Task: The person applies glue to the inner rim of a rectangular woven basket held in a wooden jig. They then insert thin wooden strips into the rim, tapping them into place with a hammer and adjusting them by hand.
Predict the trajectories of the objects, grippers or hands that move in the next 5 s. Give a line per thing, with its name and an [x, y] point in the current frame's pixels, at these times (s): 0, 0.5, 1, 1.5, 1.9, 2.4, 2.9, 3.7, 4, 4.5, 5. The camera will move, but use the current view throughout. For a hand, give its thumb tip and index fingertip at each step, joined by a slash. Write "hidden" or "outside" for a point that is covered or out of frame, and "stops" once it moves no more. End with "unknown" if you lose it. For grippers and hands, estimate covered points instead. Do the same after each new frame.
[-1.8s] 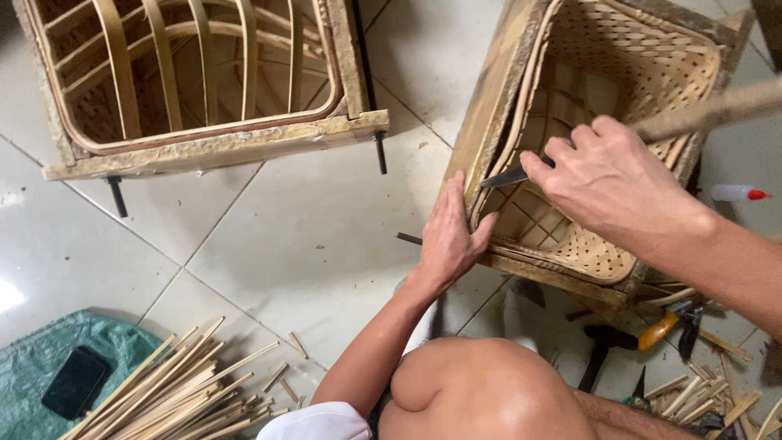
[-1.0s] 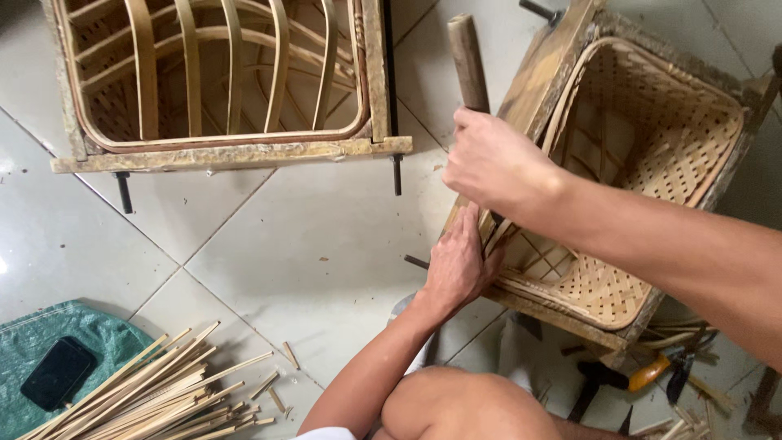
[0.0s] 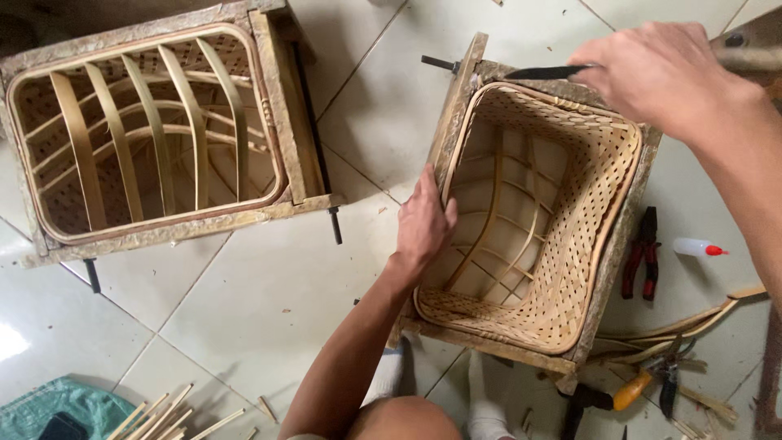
knife with long wooden handle: [654, 66] [592, 16] [576, 14] [596, 27] [743, 126] [769, 155] [762, 134] [698, 334] [709, 334] [758, 389] outside
woven basket in wooden jig: [533, 218] [538, 187] [541, 183] [531, 198] [534, 217] [533, 220] [533, 214] [549, 223] [545, 228] [548, 225] [555, 229]
left hand: [450, 200]/[425, 166] [467, 195]/[417, 149] [449, 204]/[410, 152] [444, 208]/[415, 160] [441, 204]/[422, 156] [440, 205]/[421, 162] [437, 200]/[423, 162] [623, 299]/[590, 225] [618, 296]/[594, 224] [617, 291]/[592, 216] [603, 263]/[590, 229]
right hand: [576, 79]/[574, 68] [565, 41]/[555, 41] [559, 41]/[561, 40] [553, 47]/[561, 47] [685, 129]/[682, 131] [700, 140]/[693, 144] [698, 130]/[693, 132] [661, 269]/[660, 277] [662, 261]/[663, 286] [729, 324]/[714, 310] [646, 394]/[646, 364]

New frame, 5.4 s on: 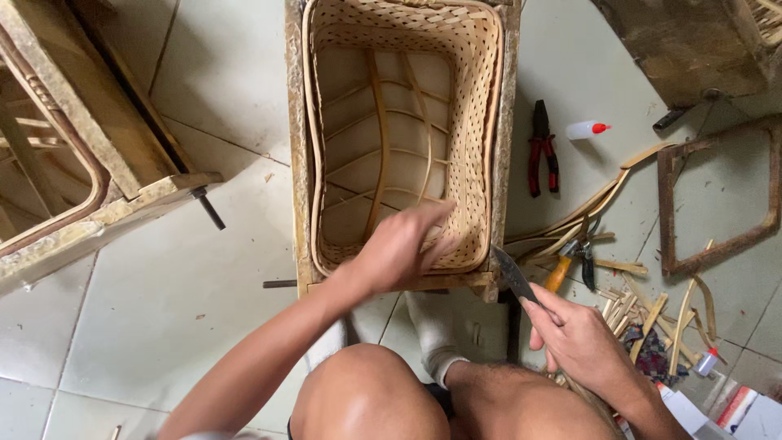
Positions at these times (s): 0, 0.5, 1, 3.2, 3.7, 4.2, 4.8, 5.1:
knife with long wooden handle: [562, 342] [559, 326] [585, 324] hidden hidden hidden [575, 301] [575, 301]
woven basket in wooden jig: [403, 137] [420, 153] [416, 140] stops
long thin rattan strip: hidden hidden hidden hidden outside outside [341, 336] [426, 297]
left hand: [451, 241]/[448, 204] [421, 285]/[432, 256] [428, 295]/[437, 250] outside outside [150, 413]/[135, 420] [286, 384]/[286, 359] [170, 401]/[182, 389]
right hand: [525, 308]/[516, 281] [526, 294]/[525, 304] [576, 309]/[580, 289] unknown

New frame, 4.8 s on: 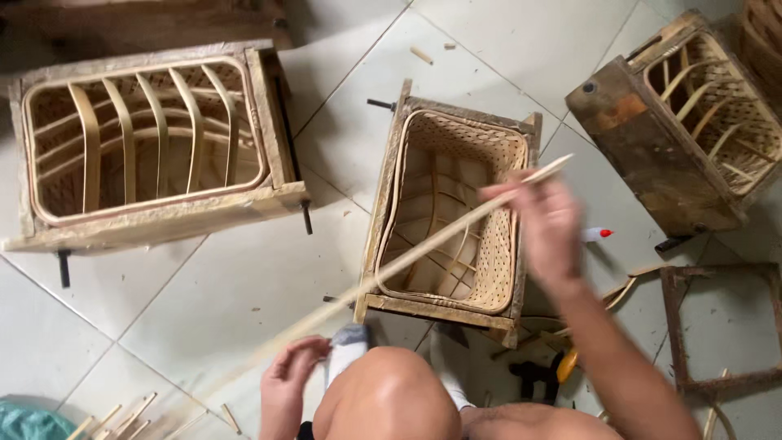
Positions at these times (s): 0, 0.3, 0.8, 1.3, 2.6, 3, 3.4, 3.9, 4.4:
long thin rattan strip: [367, 284] [428, 297] outside outside [455, 282] [452, 288] [446, 296] [455, 300] [436, 293]
left hand: [299, 347]/[305, 330] [182, 365]/[196, 357] [182, 206]/[155, 173] [451, 252]/[476, 222] [398, 183]/[418, 142] [403, 201]/[408, 155] [421, 290]/[386, 292] [444, 293]/[435, 296] [487, 329]/[479, 327]
right hand: [517, 179]/[507, 174] outside outside [672, 205]/[586, 228] [521, 196]/[526, 177] [507, 210]/[516, 189] [514, 219]/[530, 192] [514, 215]/[533, 191] [510, 213]/[527, 191]

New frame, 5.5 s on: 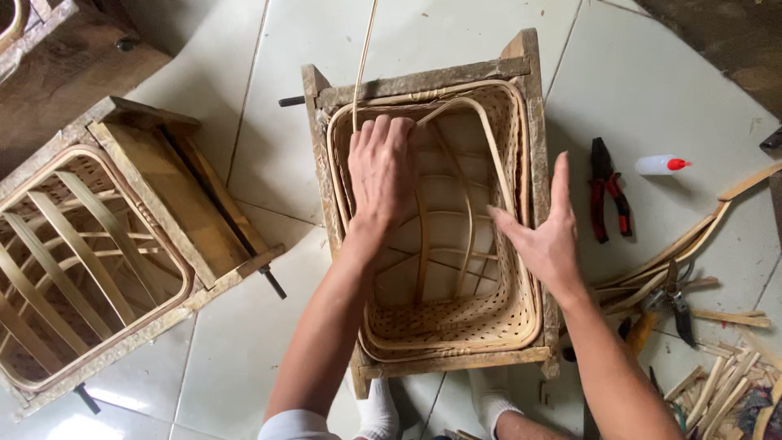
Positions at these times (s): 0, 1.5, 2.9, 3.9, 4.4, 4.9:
long thin rattan strip: [452, 343] [453, 364] [467, 346] [443, 361] [436, 362] [435, 349]
left hand: [406, 142]/[409, 128] [472, 107]/[457, 61] [340, 169]/[322, 114] [336, 166]/[317, 121] [324, 169]/[299, 124] [352, 159]/[276, 129]
right hand: [491, 215]/[565, 158] [512, 133]/[524, 111] [404, 380]/[384, 330] [387, 352]/[373, 335] [333, 74]/[308, 51] [377, 105]/[382, 100]

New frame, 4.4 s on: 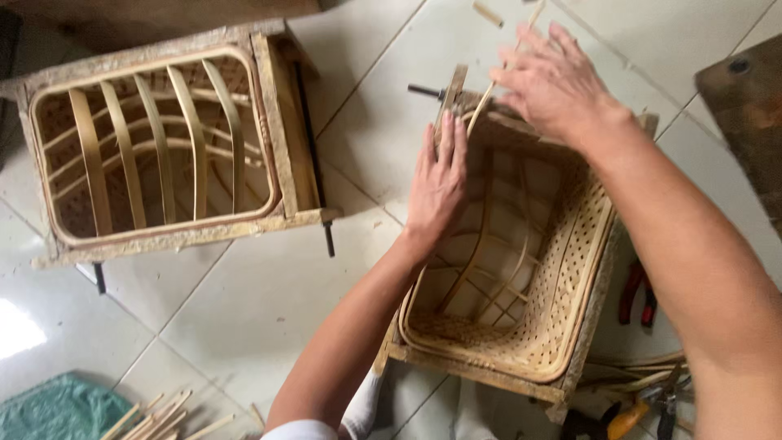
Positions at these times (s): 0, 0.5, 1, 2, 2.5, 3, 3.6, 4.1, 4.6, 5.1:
long thin rattan strip: [479, 364] [485, 352] [487, 356] [507, 366] [506, 366] [505, 361] [506, 356] [503, 357] [519, 361] [494, 363]
left hand: [448, 165]/[456, 121] [476, 167]/[438, 116] [461, 143]/[441, 126] [464, 152]/[437, 111] [460, 149]/[434, 109] [460, 152]/[439, 117] [463, 156]/[444, 119] [510, 142]/[545, 125] [522, 154]/[541, 142] [523, 138]/[547, 139]
right hand: [502, 96]/[492, 71] [519, 135]/[524, 133] [503, 129]/[508, 129] [428, 278]/[423, 286] [424, 343]/[429, 333] [524, 246]/[535, 222] [582, 145]/[588, 141] [585, 140]/[590, 138] [591, 176]/[605, 156] [627, 308]/[673, 306]

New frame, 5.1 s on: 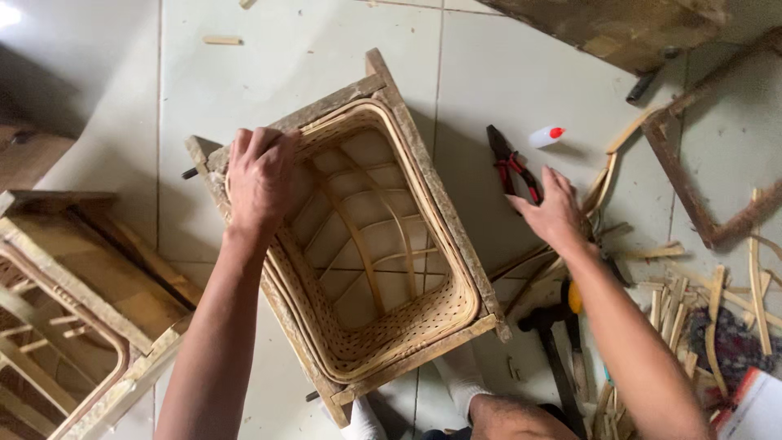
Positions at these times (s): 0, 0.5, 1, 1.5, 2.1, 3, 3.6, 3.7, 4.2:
long thin rattan strip: [406, 351] [411, 346] [417, 338] [408, 338] [396, 336] [391, 340] [407, 341] stops
pruning shears with orange handle: [577, 291] [577, 291] [630, 270] [344, 223] [318, 186] [322, 176] [563, 179] [596, 202] [590, 239]
left hand: [287, 144]/[302, 131] [297, 137]/[299, 140] [285, 139]/[295, 114] [291, 146]/[297, 119] [294, 151]/[291, 115] [299, 155]/[290, 118] [300, 154]/[302, 122] [303, 156]/[306, 117] [318, 142]/[316, 129]
right hand: [512, 196]/[545, 166] [587, 262]/[632, 241] [638, 254]/[629, 259] [381, 235]/[375, 216] [349, 208]/[356, 200] [344, 192]/[347, 190] [534, 198]/[547, 181] [578, 218]/[612, 211] [573, 183]/[592, 170]

